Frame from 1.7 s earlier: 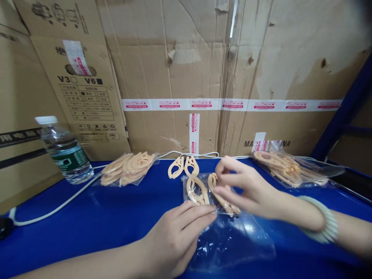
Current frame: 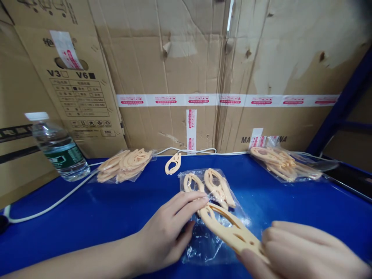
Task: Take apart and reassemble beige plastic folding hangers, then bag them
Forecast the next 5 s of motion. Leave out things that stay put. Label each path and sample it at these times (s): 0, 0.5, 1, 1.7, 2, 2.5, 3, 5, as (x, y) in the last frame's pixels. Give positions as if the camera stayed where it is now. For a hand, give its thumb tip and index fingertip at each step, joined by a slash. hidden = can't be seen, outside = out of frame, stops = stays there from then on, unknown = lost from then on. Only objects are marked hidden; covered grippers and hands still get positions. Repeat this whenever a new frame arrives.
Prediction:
clear plastic bag of hangers: (212, 213) (207, 217) (219, 213) (218, 214) (214, 213) (210, 208) (217, 206) (319, 209)
beige folding hanger: (231, 230) (189, 186) (191, 185) (192, 186) (192, 186) (193, 188) (195, 186) hidden
beige folding hanger: (173, 164) (173, 164) (173, 165) (205, 154) (233, 229) (215, 183) (216, 181) hidden
left hand: (189, 220)/(209, 203) (189, 218)/(209, 202) (190, 219)/(212, 210) (191, 219)/(213, 210) (188, 219)/(209, 205) (185, 218)/(207, 207) (183, 226)/(190, 236) (258, 210)/(274, 228)
right hand: (240, 249)/(248, 272) (212, 201)/(210, 212) (183, 163)/(168, 162) (222, 155)/(211, 152) (290, 262)/(252, 243) (226, 208)/(217, 202) (251, 210)/(244, 205) outside/(366, 194)

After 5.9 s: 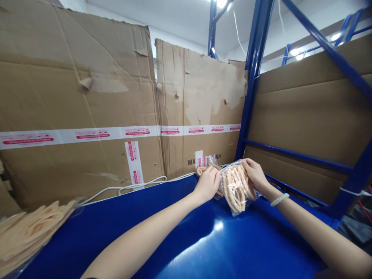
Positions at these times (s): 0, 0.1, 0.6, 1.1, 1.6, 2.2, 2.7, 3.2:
clear plastic bag of hangers: (237, 186) (234, 183) (221, 174) (219, 175) (217, 175) (213, 177) stops
left hand: (221, 173)/(222, 178) (223, 173)/(221, 169) (209, 161)/(206, 159) (202, 166)/(198, 164) (190, 177)/(187, 172) (77, 253)/(86, 247) (80, 270)/(93, 263) (82, 270)/(94, 264)
right hand: (240, 159)/(240, 165) (237, 156)/(237, 161) (222, 153)/(222, 152) (215, 157)/(216, 155) (221, 151)/(223, 148) (233, 191)/(215, 172) (223, 181)/(214, 168) (218, 187)/(207, 171)

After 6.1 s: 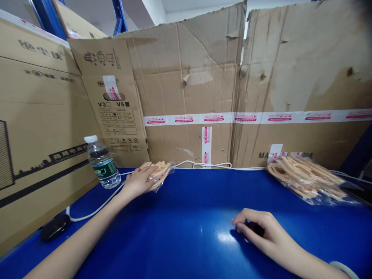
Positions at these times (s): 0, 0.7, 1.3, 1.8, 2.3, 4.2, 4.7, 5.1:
clear plastic hanger bag: (154, 175) (155, 174) (206, 213) (217, 222) (215, 221) (150, 176) stops
beige folding hanger with hook: hidden hidden (204, 225) (210, 236) (211, 234) (218, 239) (228, 241) (219, 205)
beige folding hanger: hidden hidden hidden hidden hidden (217, 205) (208, 199) (206, 183)
left hand: (155, 176)/(158, 166) (148, 169)/(152, 164) (195, 192)/(199, 191) (184, 196)/(180, 181) (196, 202)/(192, 203) (184, 199)/(197, 188) (238, 264)/(255, 245) (233, 217)/(243, 203)
right hand: (237, 221)/(235, 230) (236, 221)/(234, 231) (244, 199)/(235, 190) (254, 200)/(246, 193) (245, 215)/(235, 207) unknown

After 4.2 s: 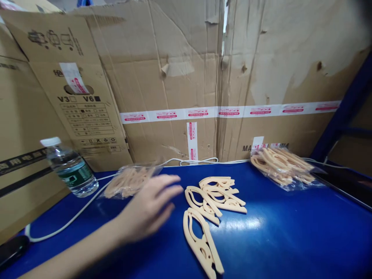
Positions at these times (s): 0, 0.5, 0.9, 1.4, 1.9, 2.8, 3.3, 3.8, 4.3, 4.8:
beige folding hanger with hook: (202, 242) (213, 241) (206, 203) (194, 182) (193, 183) (194, 186) (189, 185) (194, 213) (194, 225) (191, 214)
beige folding hanger: (202, 205) (193, 199) (192, 182) (187, 167) stops
beige folding hanger: (227, 201) (227, 201) (226, 195) (214, 178) (207, 174) stops
beige folding hanger: (217, 184) (217, 184) (221, 180) (215, 168) (213, 165) (216, 167) stops
beige notched hanger end piece: hidden hidden hidden hidden hidden hidden (216, 163) (223, 179) (231, 204) (235, 190)
left hand: (167, 203)/(181, 189) (222, 264)/(239, 241) (219, 214)/(228, 199) (204, 190)/(205, 170) (190, 189)/(190, 187) (190, 178)/(193, 184) (184, 173)/(186, 178) (206, 197)/(203, 196) (205, 203)/(203, 213) (204, 192)/(205, 207)

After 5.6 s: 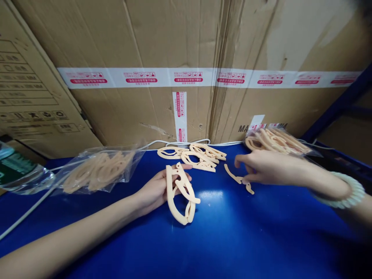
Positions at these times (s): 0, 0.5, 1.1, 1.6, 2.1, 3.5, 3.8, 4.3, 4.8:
beige folding hanger with hook: (181, 195) (181, 210) (186, 197) (183, 195) (182, 191) (178, 187) (178, 186) (179, 187) (189, 191)
beige curved hanger arm: hidden hidden (203, 183) (212, 192) (220, 187) (231, 185) stops
left hand: (184, 173)/(190, 167) (182, 170)/(189, 164) (193, 186)/(194, 185) (185, 179)/(186, 186) (187, 179)/(191, 195) (183, 171)/(182, 188) (184, 172)/(183, 189) (185, 172)/(182, 188) (192, 189)/(190, 183)
right hand: (240, 179)/(236, 172) (198, 230)/(190, 216) (202, 210)/(199, 211) (199, 209)/(201, 208) (207, 204)/(204, 209) (242, 193)/(237, 204) (247, 181)/(244, 186) (243, 179)/(252, 179) (220, 192)/(209, 185)

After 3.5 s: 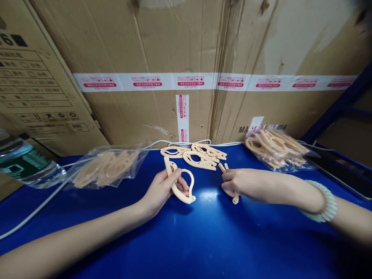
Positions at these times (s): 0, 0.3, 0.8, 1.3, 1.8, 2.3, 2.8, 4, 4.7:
beige folding hanger with hook: (180, 182) (181, 182) (181, 183) (190, 186) (191, 191) (183, 195) (183, 203) (182, 200) (182, 196)
beige notched hanger end piece: hidden hidden hidden hidden hidden (220, 182) (225, 207) (246, 157) (244, 177)
left hand: (185, 168)/(184, 184) (186, 168)/(184, 184) (187, 169)/(184, 184) (194, 184)/(191, 179) (192, 187)/(193, 184) (186, 182)/(191, 172) (194, 196)/(189, 197) (187, 173)/(186, 179) (181, 171)/(181, 175)
right hand: (240, 189)/(236, 199) (245, 178)/(242, 182) (242, 177)/(250, 177) (219, 188)/(209, 181) (212, 198)/(195, 183) (208, 176)/(210, 173) (202, 194)/(208, 206) (241, 159)/(248, 168) (251, 173)/(247, 176)

